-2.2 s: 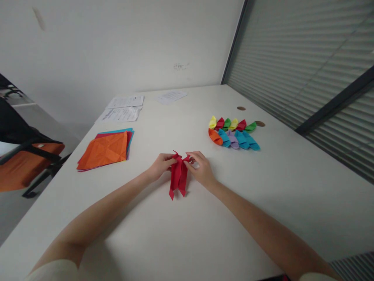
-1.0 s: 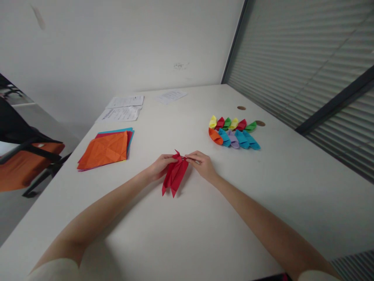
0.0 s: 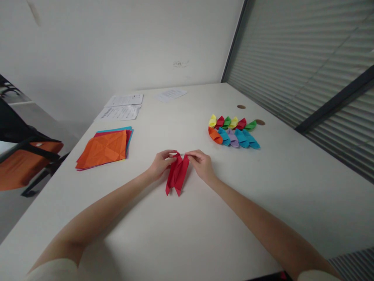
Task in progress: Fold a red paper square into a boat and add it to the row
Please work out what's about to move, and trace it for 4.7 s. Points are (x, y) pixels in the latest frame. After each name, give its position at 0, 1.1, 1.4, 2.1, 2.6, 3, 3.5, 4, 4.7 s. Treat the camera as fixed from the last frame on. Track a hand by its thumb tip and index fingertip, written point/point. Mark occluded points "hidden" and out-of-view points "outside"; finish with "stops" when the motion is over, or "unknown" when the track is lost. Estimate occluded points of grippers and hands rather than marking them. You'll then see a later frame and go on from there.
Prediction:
red folded paper boat: (178, 172) (180, 180) (177, 175) (182, 172) (183, 173) (183, 173) (183, 172) (184, 172) (182, 175)
right hand: (189, 156)/(184, 156) (185, 162)/(182, 156) (182, 165)/(184, 159) (183, 160)/(182, 159) stops

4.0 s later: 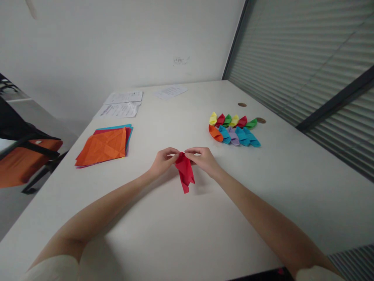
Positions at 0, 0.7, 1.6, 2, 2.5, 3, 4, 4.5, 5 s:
left hand: (181, 155)/(180, 155) (181, 155)/(179, 155) (181, 156)/(179, 156) (182, 156)/(179, 154) (179, 154)/(180, 152) (181, 154)/(178, 153) (176, 152)/(172, 153) (176, 159)/(178, 158) (177, 160)/(176, 158)
right hand: (183, 154)/(183, 153) (182, 156)/(182, 155) (182, 156)/(185, 157) (181, 157)/(183, 158) (183, 155)/(182, 155) (182, 156)/(179, 155) (184, 158)/(178, 153) (185, 161)/(177, 158) (183, 162)/(175, 158)

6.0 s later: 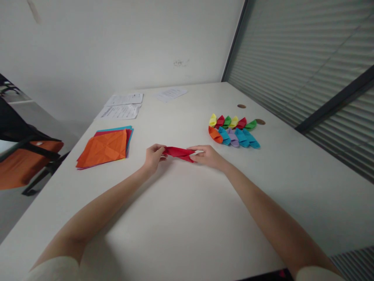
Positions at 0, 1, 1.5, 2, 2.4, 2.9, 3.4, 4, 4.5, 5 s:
red folded paper boat: (179, 153) (171, 151) (170, 149) (170, 148) (169, 149) (167, 154) stops
left hand: (167, 148)/(166, 148) (184, 159)/(178, 156) (179, 158)/(177, 153) (181, 162)/(177, 151) (180, 161)/(179, 155) (182, 162)/(180, 158) (180, 158)/(181, 158) (179, 160)/(180, 159) (182, 161)/(181, 159) (182, 161)/(180, 162)
right hand: (190, 158)/(186, 150) (185, 158)/(180, 151) (184, 158)/(181, 154) (183, 160)/(178, 160) (185, 158)/(182, 160) (184, 159)/(182, 163) (183, 162)/(179, 164) (182, 162)/(177, 160) (182, 159)/(184, 156) (181, 160)/(179, 157)

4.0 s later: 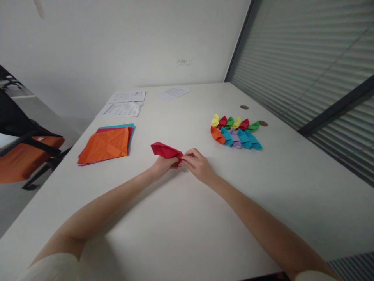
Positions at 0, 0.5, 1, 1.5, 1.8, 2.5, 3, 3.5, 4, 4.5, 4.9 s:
red folded paper boat: (167, 151) (169, 152) (169, 152) (169, 152) (171, 151) (168, 151) (187, 147) (187, 155) (187, 155) stops
left hand: (181, 159)/(182, 158) (184, 161)/(183, 158) (184, 161)/(181, 161) (183, 161)/(181, 161) (182, 161)/(180, 160) (183, 161)/(183, 158) (178, 156)/(173, 141) (177, 157)/(178, 158) (176, 157)/(179, 158) (177, 157)/(177, 159) (179, 156)/(177, 147)
right hand: (184, 161)/(179, 160) (184, 159)/(186, 155) (183, 160)/(181, 157) (181, 161)/(178, 157) (183, 160)/(179, 156) (182, 161)/(178, 156) (196, 151)/(195, 148) (195, 155)/(195, 152) (196, 154)/(194, 157) (193, 153)/(193, 151) (194, 152)/(195, 147)

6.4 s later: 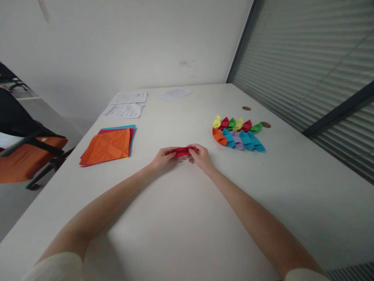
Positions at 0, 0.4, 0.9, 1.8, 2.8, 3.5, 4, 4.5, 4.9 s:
left hand: (178, 153)/(182, 149) (175, 152)/(178, 147) (177, 158)/(179, 153) (175, 157)/(174, 156) (172, 157)/(174, 157) (175, 158)/(176, 159) (178, 159)/(175, 160) (176, 151)/(173, 154) (174, 149)/(170, 151)
right hand: (189, 150)/(187, 148) (190, 151)/(188, 149) (192, 150)/(190, 151) (192, 156)/(190, 158) (192, 157)/(191, 159) (190, 158)/(189, 161) (186, 160)/(184, 161) (188, 152)/(188, 152) (191, 149)/(192, 150)

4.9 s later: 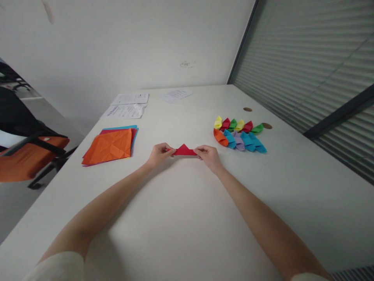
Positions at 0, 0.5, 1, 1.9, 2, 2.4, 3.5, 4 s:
red folded paper boat: (184, 151) (183, 150) (182, 149) (176, 159) (176, 160) (176, 160) (174, 162) (172, 162)
left hand: (176, 150)/(172, 152) (178, 149)/(174, 141) (180, 150)/(178, 148) (185, 153)/(187, 159) (186, 154)/(188, 158) (187, 155)/(188, 156) (185, 152)/(184, 155) (183, 152)/(181, 154)
right hand: (192, 149)/(194, 151) (193, 149)/(195, 141) (191, 147)/(190, 151) (188, 149)/(184, 147) (187, 150)/(184, 148) (187, 150)/(184, 149) (186, 152)/(179, 151) (185, 155)/(177, 153)

